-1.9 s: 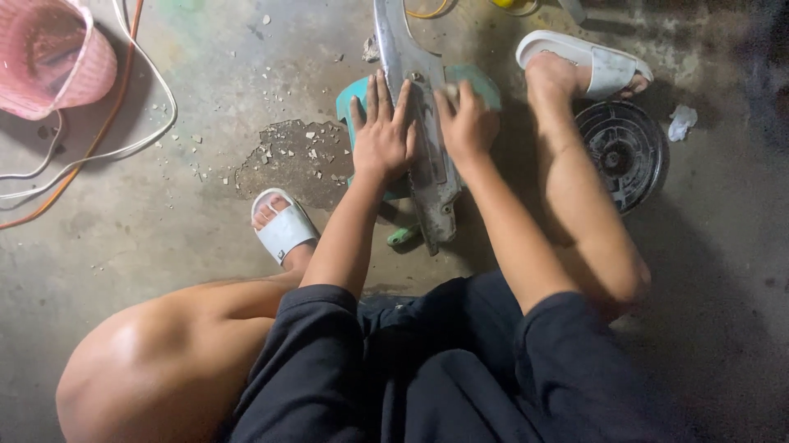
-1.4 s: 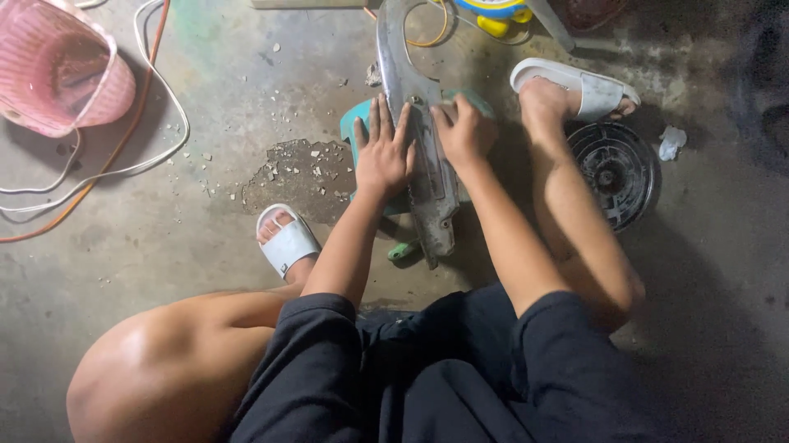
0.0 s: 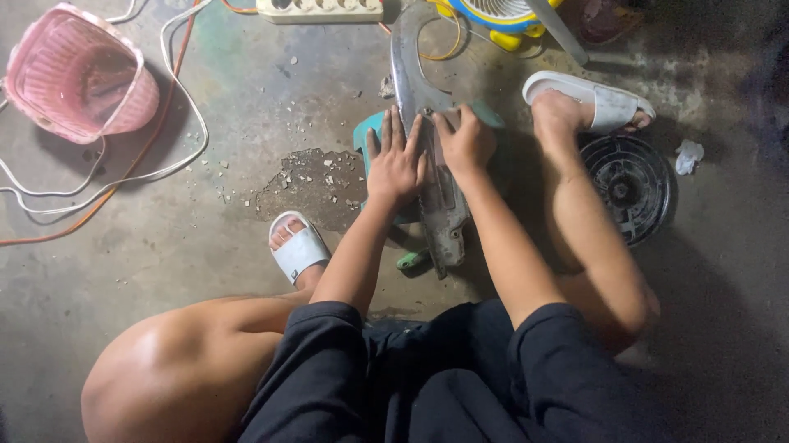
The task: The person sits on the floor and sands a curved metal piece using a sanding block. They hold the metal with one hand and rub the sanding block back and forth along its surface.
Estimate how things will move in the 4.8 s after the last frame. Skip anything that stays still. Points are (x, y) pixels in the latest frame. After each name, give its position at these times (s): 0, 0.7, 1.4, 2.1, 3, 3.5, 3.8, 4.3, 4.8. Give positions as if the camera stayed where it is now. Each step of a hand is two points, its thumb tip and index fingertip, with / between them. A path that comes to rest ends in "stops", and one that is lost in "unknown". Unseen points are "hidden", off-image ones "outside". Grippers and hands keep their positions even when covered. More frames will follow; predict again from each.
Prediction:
brown sanding block: (452, 119) (453, 120) (462, 125) (466, 141) (473, 178) (471, 171) (469, 140) (476, 191) (456, 127)
right hand: (434, 117)/(453, 121) (437, 118)/(456, 123) (448, 124)/(467, 128) (449, 141)/(468, 143) (456, 176)/(475, 182) (455, 169)/(472, 176) (454, 138)/(470, 145) (466, 191)/(482, 198) (440, 126)/(459, 128)

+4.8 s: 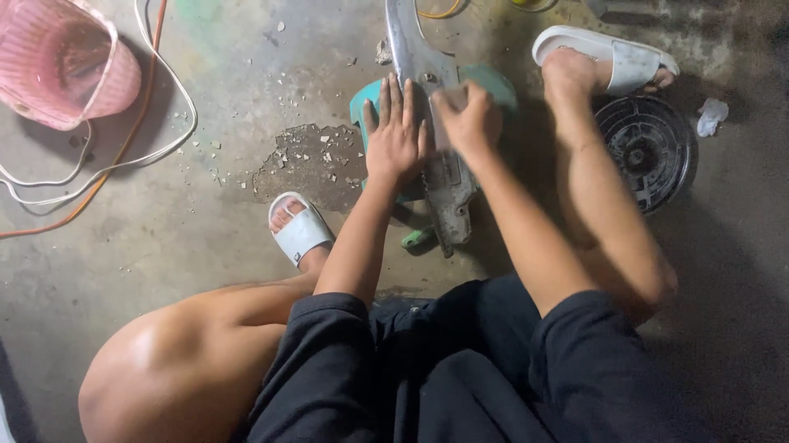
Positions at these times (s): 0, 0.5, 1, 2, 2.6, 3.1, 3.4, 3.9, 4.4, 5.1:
brown sanding block: (454, 98) (457, 86) (450, 92) (438, 106) (456, 98) (460, 98) (469, 133) (464, 108) (475, 180) (457, 179)
right hand: (436, 98)/(457, 100) (441, 82)/(462, 84) (431, 97)/(456, 85) (425, 97)/(448, 97) (436, 99)/(460, 78) (442, 89)/(460, 83) (452, 126)/(475, 130) (443, 108)/(469, 115) (462, 192)/(485, 173) (461, 199)/(468, 177)

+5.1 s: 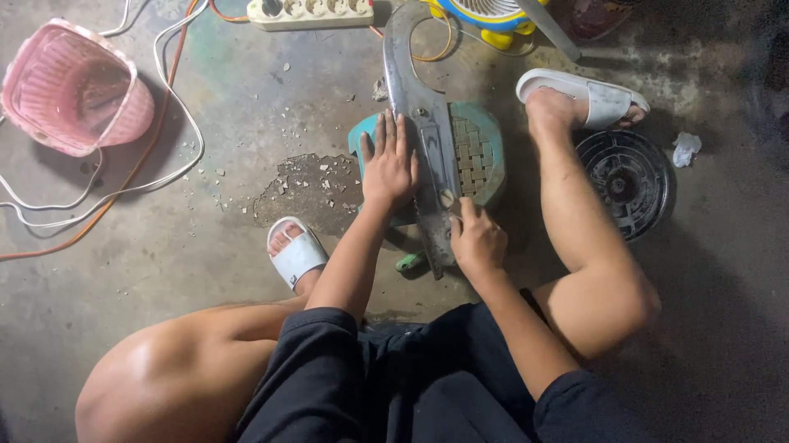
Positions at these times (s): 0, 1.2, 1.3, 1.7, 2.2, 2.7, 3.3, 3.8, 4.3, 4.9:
brown sanding block: (450, 203) (455, 179) (450, 161) (462, 188) (460, 200) (460, 181) (460, 182) (456, 167) stops
right hand: (454, 222)/(461, 202) (440, 177)/(464, 184) (437, 162)/(460, 167) (449, 190)/(472, 195) (452, 203)/(471, 210) (452, 182)/(466, 187) (451, 186)/(466, 190) (450, 168)/(464, 169) stops

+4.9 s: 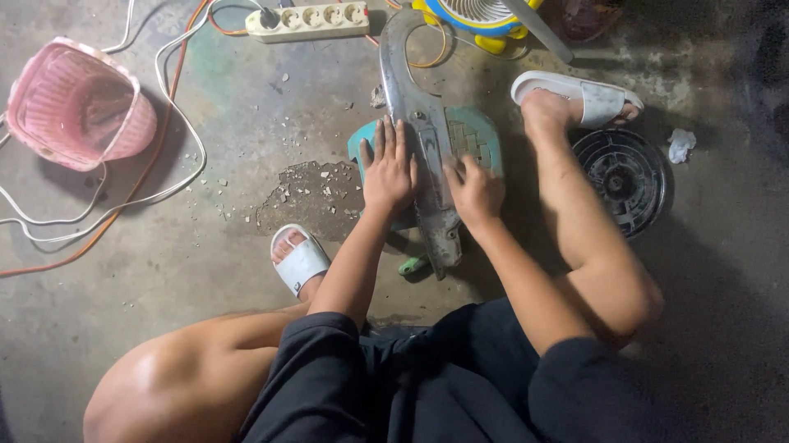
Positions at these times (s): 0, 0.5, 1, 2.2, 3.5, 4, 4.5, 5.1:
brown sanding block: (454, 165) (451, 149) (446, 139) (445, 139) (443, 134) (448, 155) (453, 185) (454, 194)
right hand: (445, 167)/(459, 171) (443, 149)/(459, 148) (438, 140)/(452, 142) (438, 138)/(451, 141) (436, 135)/(448, 136) (441, 155)/(453, 158) (450, 186)/(454, 184) (454, 195)/(453, 190)

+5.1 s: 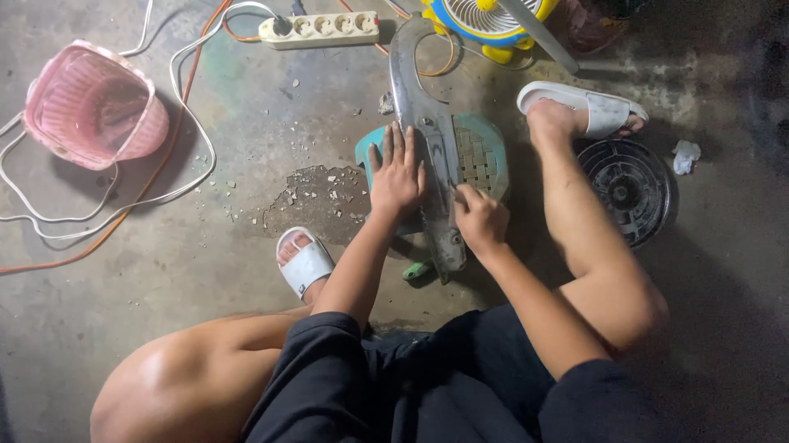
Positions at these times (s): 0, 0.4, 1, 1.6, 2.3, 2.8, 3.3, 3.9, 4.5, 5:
brown sanding block: (459, 197) (447, 144) (449, 140) (454, 152) (455, 157) (454, 151) (455, 159) (452, 147) (452, 149) (457, 165)
right hand: (458, 198)/(458, 194) (446, 148)/(448, 146) (445, 139)/(447, 138) (448, 150)/(452, 151) (449, 153)/(453, 156) (447, 150)/(453, 152) (448, 157)/(455, 157) (447, 147)/(453, 149) (446, 148)/(453, 149) (450, 160)/(456, 165)

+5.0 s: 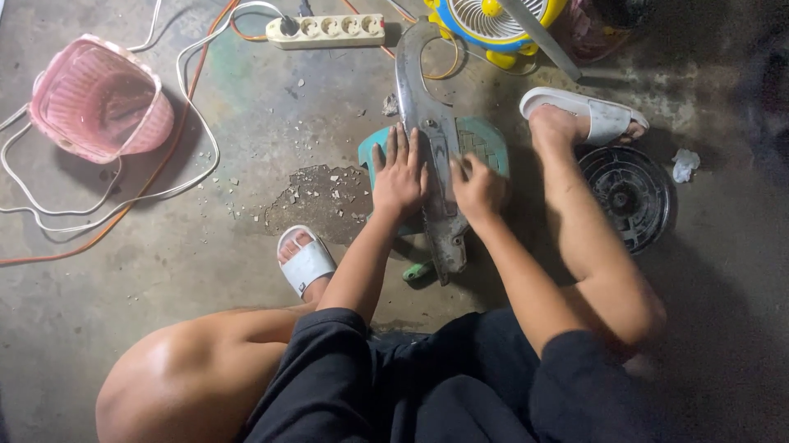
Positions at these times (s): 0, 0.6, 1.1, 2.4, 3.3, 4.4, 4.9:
brown sanding block: (461, 166) (460, 160) (462, 170) (458, 148) (466, 200) (462, 166) (453, 132)
right hand: (455, 162)/(460, 167) (451, 157)/(459, 157) (454, 168)/(461, 171) (452, 147)/(455, 147) (460, 200)/(464, 197) (454, 164)/(460, 163) (448, 134)/(453, 132)

